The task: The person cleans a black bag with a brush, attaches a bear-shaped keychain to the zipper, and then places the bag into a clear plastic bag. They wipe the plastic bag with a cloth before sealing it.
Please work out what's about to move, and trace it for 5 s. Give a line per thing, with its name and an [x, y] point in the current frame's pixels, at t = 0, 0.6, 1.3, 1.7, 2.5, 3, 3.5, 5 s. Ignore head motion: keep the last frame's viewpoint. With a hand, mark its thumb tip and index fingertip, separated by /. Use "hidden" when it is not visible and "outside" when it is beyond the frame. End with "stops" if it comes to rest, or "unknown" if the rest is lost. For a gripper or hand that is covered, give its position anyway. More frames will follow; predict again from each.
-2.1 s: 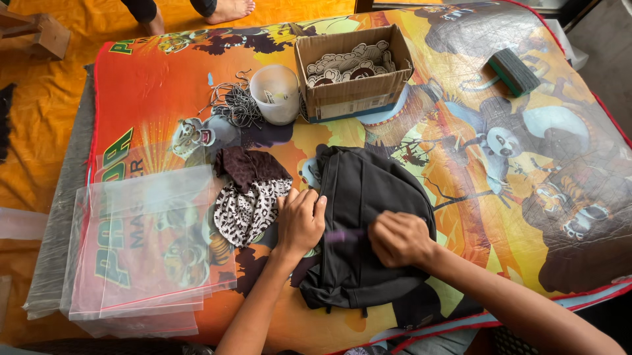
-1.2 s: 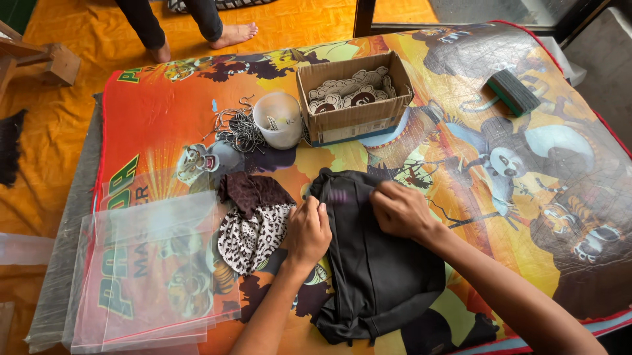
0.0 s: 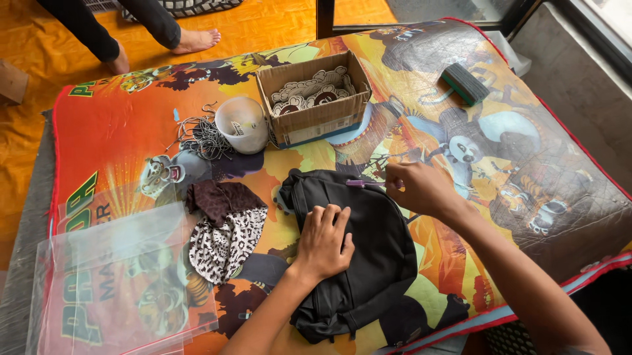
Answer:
purple toothbrush: [383, 184] [395, 189] [434, 268] [375, 298] [415, 303] [380, 303] [399, 287] [390, 210]
left hand: [349, 237]/[349, 211] [350, 238]/[351, 213] [361, 244]/[360, 214] [361, 243]/[359, 213] [361, 242]/[357, 213] [362, 244]/[358, 212] [362, 243]/[357, 213] [347, 247]/[338, 212]
right hand: [389, 187]/[395, 187] [393, 189]/[400, 191] [448, 268]/[450, 271] [384, 297]/[384, 295] [432, 294]/[436, 298] [392, 297]/[396, 300] [412, 287]/[416, 284] [399, 217]/[397, 210]

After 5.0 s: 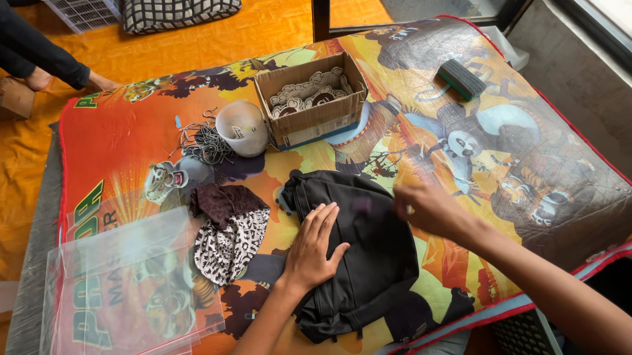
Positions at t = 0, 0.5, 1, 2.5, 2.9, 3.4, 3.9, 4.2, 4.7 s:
purple toothbrush: [390, 206] [369, 190] [411, 213] [412, 200] [413, 200] [395, 191] [385, 311] [397, 254] [421, 295]
left hand: [348, 243]/[338, 209] [347, 243]/[339, 213] [347, 244]/[338, 214] [345, 245]/[336, 214] [346, 245]/[338, 214] [345, 244]/[336, 214] [343, 242]/[343, 213] [346, 242]/[352, 218] [355, 250]/[356, 220]
right hand: [399, 212]/[398, 205] [376, 193]/[377, 191] [419, 219]/[429, 218] [406, 202]/[415, 207] [407, 199]/[416, 202] [390, 196]/[407, 193] [393, 308]/[398, 302] [408, 262]/[404, 255] [427, 297]/[438, 297]

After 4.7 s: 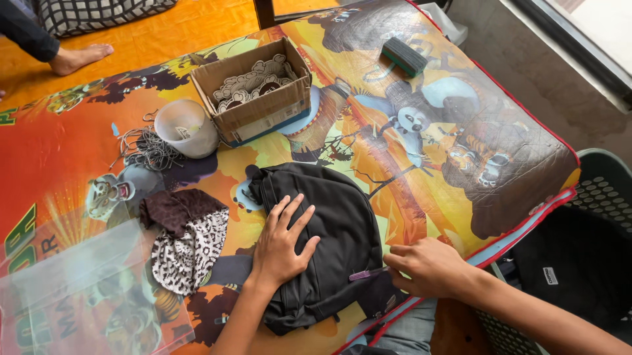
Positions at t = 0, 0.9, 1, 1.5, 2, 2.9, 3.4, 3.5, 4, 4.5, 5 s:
black waist bag: [318, 246] [319, 245] [319, 248] [322, 244] [323, 241] [324, 239] [325, 239] [323, 239] [329, 233] [299, 219] [294, 232]
purple toothbrush: [385, 269] [391, 239] [386, 232] [360, 200] [313, 224] [297, 190] [296, 187] [279, 201] [269, 213] [298, 170] [315, 129]
left hand: [317, 237]/[314, 207] [317, 238]/[313, 207] [318, 240]/[313, 207] [302, 232]/[295, 201] [270, 236]/[262, 217] [267, 237]/[261, 218] [266, 236]/[259, 219] [244, 238]/[241, 220] [206, 266]/[211, 255] [287, 248]/[288, 232] [302, 262]/[301, 242]
right hand: [391, 269]/[401, 268] [405, 240]/[405, 239] [421, 198]/[414, 198] [370, 209]/[374, 202] [320, 227]/[321, 219] [307, 191]/[312, 185] [306, 190]/[314, 189] [281, 219]/[299, 205] [283, 221]/[301, 218] [304, 191]/[322, 194] [317, 129]/[316, 129]

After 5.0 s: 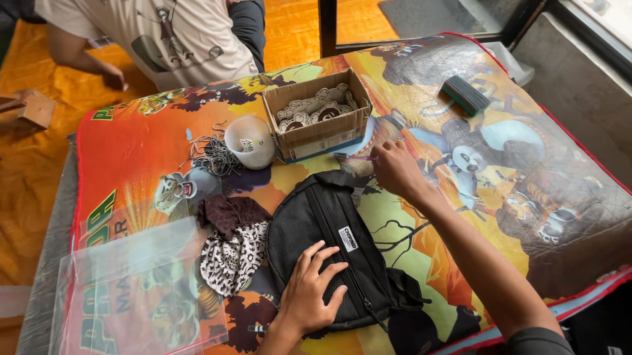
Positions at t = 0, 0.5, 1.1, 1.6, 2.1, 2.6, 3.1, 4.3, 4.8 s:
bear-shaped tag: hidden hidden hidden hidden hidden [324, 120] [325, 93] [393, 289] [401, 290]
thin gray tag string: hidden hidden hidden [228, 164] hidden hidden hidden [410, 279] [411, 286]
left hand: [344, 287]/[346, 268] [324, 284]/[329, 276] [191, 292]/[197, 282] [216, 265]/[224, 255] [273, 223]/[282, 219] [322, 215]/[328, 214] [323, 215]/[329, 214] [394, 302]/[394, 283] [403, 295]/[400, 282]
right hand: [374, 158]/[372, 158] [347, 196]/[349, 183] [260, 210]/[262, 202] [235, 178]/[238, 179] [275, 88]/[279, 97] [321, 132]/[339, 115] [325, 97]/[336, 99] [425, 287]/[422, 269] [417, 289]/[413, 287]

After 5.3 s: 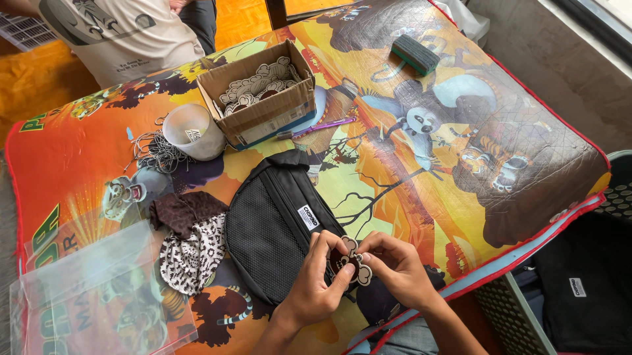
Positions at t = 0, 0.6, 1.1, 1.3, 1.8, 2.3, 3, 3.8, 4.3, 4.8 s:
bear-shaped tag: [349, 262] [342, 261] [332, 261] [329, 262] [330, 263] [332, 264] [321, 258] stops
thin gray tag string: [357, 253] [353, 255] [359, 249] [355, 249] [344, 259] [346, 255] [355, 253] [367, 254] stops
left hand: [349, 266]/[346, 256] [344, 266]/[344, 253] [333, 263]/[332, 252] [326, 265]/[328, 253] [337, 269]/[340, 245] [349, 266]/[346, 245] [360, 257]/[358, 248] [360, 256]/[361, 257] stops
right hand: [362, 256]/[358, 255] [359, 268]/[355, 253] [376, 238]/[378, 244] [370, 241]/[376, 242] [354, 254]/[357, 251] [353, 252]/[358, 246] [365, 248]/[370, 248] [397, 262]/[386, 259] [378, 250]/[376, 252] [375, 246]/[370, 249]

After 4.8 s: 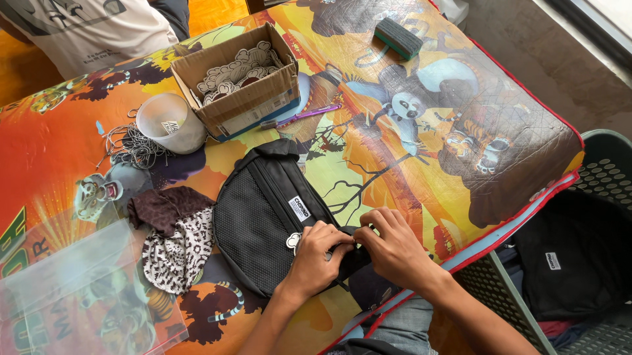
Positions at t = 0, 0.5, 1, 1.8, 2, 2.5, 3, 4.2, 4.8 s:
bear-shaped tag: [305, 248] [305, 248] [305, 248] [306, 249] [305, 248] [305, 249] [305, 249] [319, 262] [317, 255]
thin gray tag string: [354, 242] hidden hidden hidden hidden [353, 245] [355, 245] [338, 250] [331, 246]
left hand: [350, 245]/[353, 245] [349, 247]/[351, 242] [347, 243]/[347, 242] [348, 250]/[349, 246] [350, 244]/[347, 247] [348, 244]/[342, 253] [350, 245]/[346, 251] [324, 248]/[324, 251] [321, 246]/[326, 243]
right hand: [364, 234]/[359, 237] [350, 232]/[352, 235] [348, 236]/[354, 237] [350, 235]/[354, 236] [349, 234]/[353, 235] [354, 251]/[361, 244] [361, 248]/[368, 251] [354, 244]/[359, 245] [335, 247]/[336, 246]

